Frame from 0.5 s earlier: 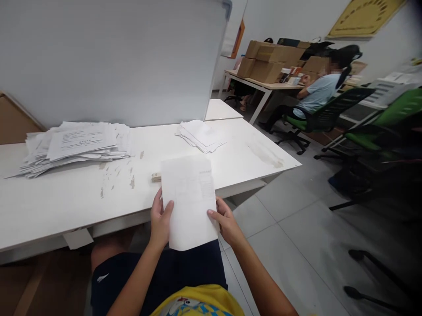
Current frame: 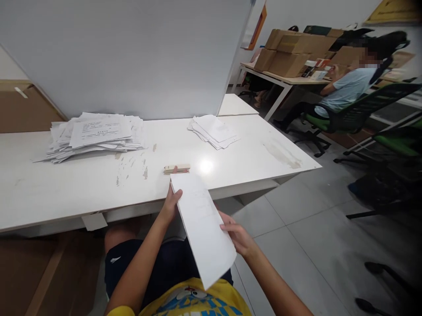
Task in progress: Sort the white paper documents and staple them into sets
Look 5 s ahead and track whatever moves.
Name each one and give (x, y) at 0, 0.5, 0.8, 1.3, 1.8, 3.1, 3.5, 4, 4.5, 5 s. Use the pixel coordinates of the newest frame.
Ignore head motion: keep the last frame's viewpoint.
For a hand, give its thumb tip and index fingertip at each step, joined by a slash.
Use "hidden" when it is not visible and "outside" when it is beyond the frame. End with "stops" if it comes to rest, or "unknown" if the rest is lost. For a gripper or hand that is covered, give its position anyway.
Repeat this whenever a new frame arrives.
white paper set with table print: (202, 226) (196, 249) (212, 209) (235, 181) (213, 181) (131, 105) (92, 134) (102, 125) stops
left hand: (181, 188)/(181, 172) (170, 228)/(169, 211) (198, 214)/(195, 188) (189, 169)/(188, 157) (183, 171)/(185, 161) unknown
right hand: (218, 228)/(206, 212) (217, 235)/(209, 222) (235, 220)/(228, 209) (230, 192)/(237, 203) (209, 188)/(212, 194) (134, 131)/(137, 137) (86, 142)/(85, 149) (165, 137)/(163, 140) (215, 140)/(218, 137) (218, 138)/(219, 140)

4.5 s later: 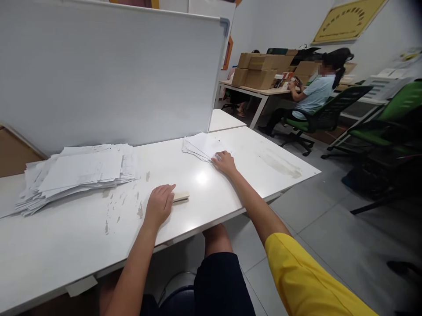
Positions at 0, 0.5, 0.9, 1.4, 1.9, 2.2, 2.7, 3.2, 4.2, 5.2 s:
white paper set: (208, 145) (209, 144) (206, 143) (206, 143) (205, 144) (205, 141) (213, 141) (204, 173) (221, 168) (228, 173)
left hand: (171, 193)/(177, 186) (169, 193)/(176, 189) (172, 195)/(178, 192) (172, 195)/(177, 192) (176, 195)/(180, 193) (175, 193)/(179, 192) (215, 210)/(216, 199) unknown
right hand: (213, 159)/(215, 155) (215, 156)/(217, 157) (212, 157)/(217, 153) (219, 155)/(218, 150) (212, 157)/(215, 152) (214, 153)/(215, 151) (229, 158)/(225, 153) (221, 197)/(221, 185) (232, 174)/(230, 169) (231, 177)/(228, 167)

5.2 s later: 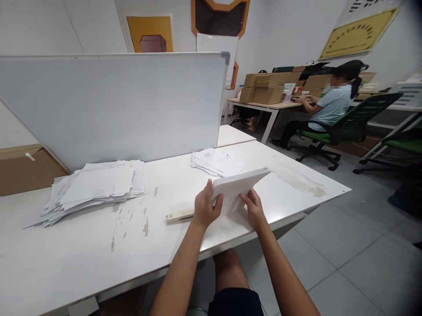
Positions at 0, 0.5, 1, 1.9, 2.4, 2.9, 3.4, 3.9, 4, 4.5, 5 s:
cream stapler: (180, 217) (180, 217) (180, 217) (192, 210) (194, 211) (195, 209) (194, 208) (196, 209) stops
white paper set: (236, 190) (235, 188) (238, 189) (238, 226) (233, 235) (232, 239) (230, 240) (228, 237) (226, 236) (226, 235) (230, 237)
left hand: (220, 196)/(209, 180) (219, 195)/(203, 176) (223, 202)/(206, 181) (192, 212)/(189, 205) (191, 212)/(194, 202) (192, 211)/(195, 201) (195, 211)/(196, 202) (197, 211)/(196, 203) (196, 211)/(196, 203) (197, 212)/(199, 201) (198, 211)/(199, 200)
right hand: (240, 194)/(238, 183) (241, 194)/(239, 183) (242, 194)/(240, 189) (232, 235)/(228, 232) (224, 241)/(219, 243) (222, 245)/(217, 252) (221, 244)/(217, 241) (217, 242)/(212, 235) (215, 241)/(210, 234) (215, 240)/(211, 233) (226, 245)/(226, 231)

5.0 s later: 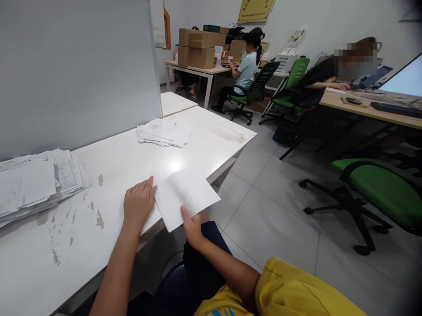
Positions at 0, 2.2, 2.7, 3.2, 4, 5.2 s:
cream stapler: (154, 188) (143, 190) stops
white paper set: (185, 197) hidden hidden (45, 160) stops
white paper set with round logo: hidden (164, 129) (164, 129) (165, 131) (167, 131) (180, 181)
right hand: (184, 206)/(183, 195) (167, 145)/(172, 137) (166, 146)/(172, 134) (170, 143)/(173, 144) (174, 145)/(173, 145) (213, 183)/(208, 186)

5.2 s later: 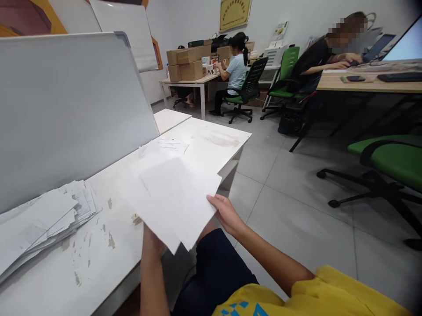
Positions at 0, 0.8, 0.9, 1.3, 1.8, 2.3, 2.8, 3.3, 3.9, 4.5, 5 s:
cream stapler: (136, 219) (136, 219) (136, 219) (136, 219) (136, 219) (136, 219) (136, 219) (154, 204) (155, 200) hidden hidden
white paper set with round logo: (173, 198) (192, 205) (193, 205) (199, 211) (170, 181) (167, 179) (172, 179) (184, 194) (184, 198) (185, 200) (183, 196)
left hand: (149, 204)/(162, 195) (172, 207)/(167, 198) (174, 206)/(171, 198) (183, 209)/(179, 201) (161, 184)/(151, 179) (161, 186)/(155, 181) (167, 188)/(161, 182) (155, 203)/(152, 193) (155, 203)/(154, 192) (159, 203)/(158, 191) (162, 205)/(157, 191)
right hand: (206, 194)/(203, 197) (215, 182)/(209, 185) (210, 185)/(204, 185) (207, 194)/(201, 184) (183, 165)/(180, 152) (186, 172)/(182, 170) (189, 183)/(187, 183) (190, 200)/(191, 205) (185, 204)/(187, 212) (183, 208)/(186, 214) (187, 200)/(188, 200)

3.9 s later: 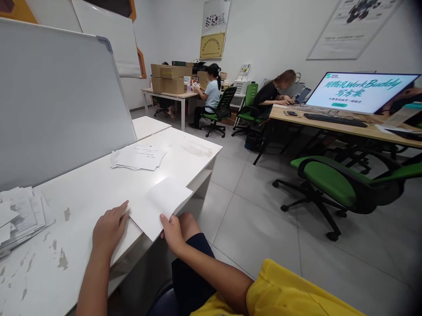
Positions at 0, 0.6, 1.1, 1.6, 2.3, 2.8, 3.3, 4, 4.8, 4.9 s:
cream stapler: (127, 211) hidden hidden hidden hidden hidden (127, 219) (125, 218) stops
white paper set with round logo: (159, 206) (160, 208) (157, 204) outside outside stops
white paper set with handwriting: (141, 157) (141, 157) (141, 157) (141, 157) (141, 157) (138, 159) (140, 157) (138, 172) (150, 158) (151, 157)
left hand: (126, 213)/(126, 202) (131, 213)/(131, 200) (134, 215)/(130, 200) (132, 218)/(127, 200) (134, 217)/(131, 205) (130, 217)/(130, 206) (128, 217)/(130, 209) (133, 218)/(136, 209) (133, 178)/(135, 173) (132, 178)/(134, 170)
right hand: (159, 213)/(161, 222) (157, 217)/(160, 224) (162, 209)/(162, 208) (22, 221)/outside (31, 229)/(28, 211) (144, 171)/(150, 162) (155, 166)/(153, 167) (154, 184)/(153, 186) (155, 178)/(159, 171) (158, 176)/(160, 172)

